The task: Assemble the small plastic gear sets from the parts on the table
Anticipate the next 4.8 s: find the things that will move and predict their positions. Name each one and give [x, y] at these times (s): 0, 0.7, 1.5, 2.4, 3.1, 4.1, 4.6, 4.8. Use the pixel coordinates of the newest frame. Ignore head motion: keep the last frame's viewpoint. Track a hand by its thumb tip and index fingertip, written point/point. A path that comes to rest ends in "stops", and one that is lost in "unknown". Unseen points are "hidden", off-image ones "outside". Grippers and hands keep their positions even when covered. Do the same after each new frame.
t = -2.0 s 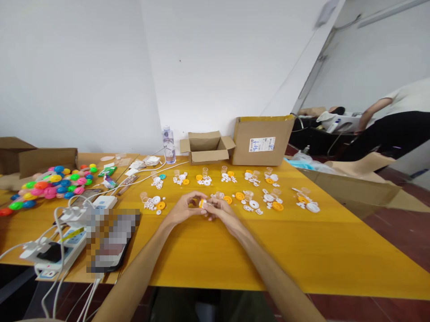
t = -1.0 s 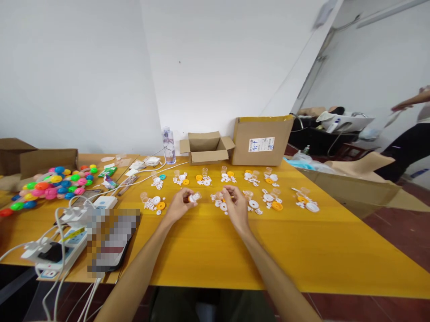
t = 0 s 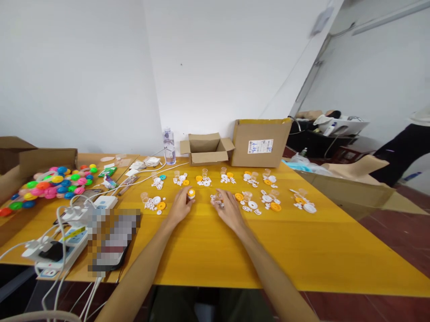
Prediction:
orange plastic disc: hidden hidden [216, 207] [217, 209] [217, 209] [216, 207] [218, 204] [225, 197]
left hand: [192, 201]/[193, 189] [203, 210]/[212, 192] [201, 212]/[209, 200] [201, 211]/[206, 211] [207, 216]/[210, 217] [202, 209]/[208, 211] stops
right hand: [214, 201]/[212, 190] [212, 204]/[208, 193] [207, 212]/[205, 198] [213, 200]/[211, 198] [215, 200]/[214, 195] [218, 207]/[212, 210] [218, 206]/[214, 208] [227, 199]/[222, 201]

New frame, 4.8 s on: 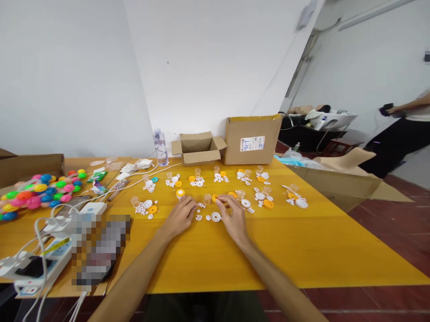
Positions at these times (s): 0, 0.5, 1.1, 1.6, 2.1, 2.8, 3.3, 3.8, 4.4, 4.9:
orange plastic disc: [215, 199] [221, 195] [211, 203] [211, 206] [209, 208] stops
left hand: [194, 208]/[200, 212] [192, 207]/[199, 210] [199, 218]/[202, 219] [194, 217]/[197, 220] [191, 216]/[198, 216] [205, 215]/[208, 220] [198, 217]/[204, 215] [192, 214]/[201, 211] [198, 216]/[204, 217] [206, 220]/[207, 223]
right hand: [218, 200]/[214, 202] [224, 198]/[220, 200] [213, 206]/[210, 209] [213, 208]/[210, 212] [216, 208]/[214, 210] [214, 224]/[216, 213] [214, 221]/[216, 214] [210, 223]/[213, 217] [210, 229]/[215, 224] [210, 227]/[214, 224]

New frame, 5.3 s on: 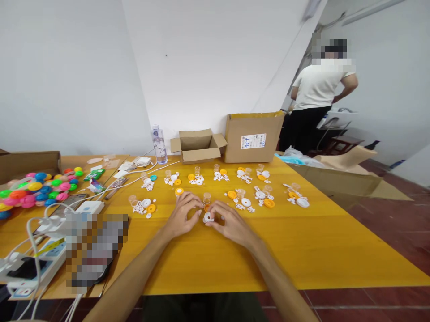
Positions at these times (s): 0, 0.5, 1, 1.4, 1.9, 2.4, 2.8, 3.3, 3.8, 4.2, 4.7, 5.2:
left hand: [200, 211]/[204, 212] [200, 214]/[204, 216] [201, 218]/[206, 219] [201, 219]/[206, 219] [198, 220]/[205, 219] [199, 220]/[205, 219] [199, 220]/[205, 220] [192, 218]/[200, 217] [194, 215]/[198, 217] stops
right hand: [207, 222]/[212, 222] [205, 221]/[209, 223] [205, 223]/[207, 223] [204, 224]/[208, 222] [203, 223]/[207, 222] [203, 224]/[206, 222] [203, 224]/[206, 222] [202, 227]/[206, 223] [203, 220]/[205, 220] [214, 208]/[208, 212] [215, 207]/[208, 208] [209, 210]/[200, 203]

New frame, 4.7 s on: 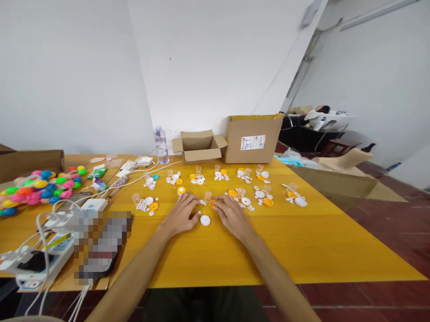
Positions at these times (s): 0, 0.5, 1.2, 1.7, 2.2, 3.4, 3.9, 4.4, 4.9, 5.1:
left hand: [197, 213]/[202, 208] [196, 212]/[203, 206] [185, 205]/[197, 203] [193, 206]/[199, 209] [199, 210]/[202, 216] [199, 214]/[200, 219] [200, 214]/[201, 220] [199, 215]/[201, 221] [205, 225]/[204, 222] [205, 225]/[204, 222]
right hand: [216, 206]/[209, 207] [210, 209]/[202, 202] [227, 217]/[220, 217] [222, 216]/[216, 220] [216, 213]/[211, 218] [215, 214]/[210, 219] [211, 217]/[207, 223] stops

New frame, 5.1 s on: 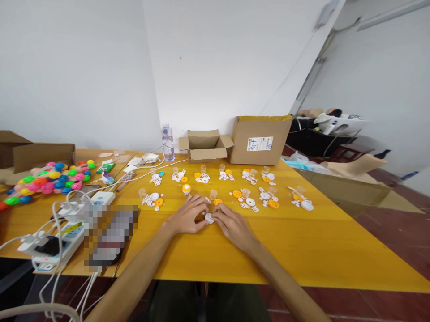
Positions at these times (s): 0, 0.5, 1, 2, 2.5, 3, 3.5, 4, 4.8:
left hand: [209, 222]/[208, 219] [209, 222]/[208, 219] [209, 222]/[208, 219] [205, 214]/[206, 218] [205, 213]/[205, 218] [208, 213]/[207, 217] [211, 216]/[211, 221] [210, 216]/[211, 221] [208, 214]/[209, 219]

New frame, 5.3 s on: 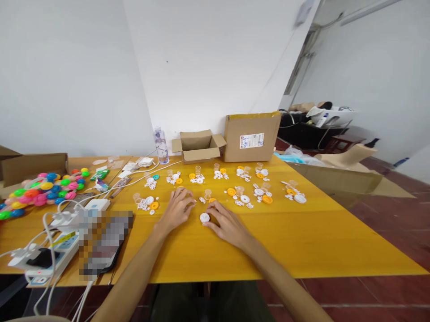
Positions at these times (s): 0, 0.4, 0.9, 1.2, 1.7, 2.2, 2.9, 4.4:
left hand: [191, 204]/[196, 207] [191, 204]/[195, 209] [192, 203]/[195, 209] [191, 204]/[196, 207] [192, 203]/[197, 207] [192, 204]/[197, 208] [192, 203]/[196, 207] [207, 226]/[205, 216]

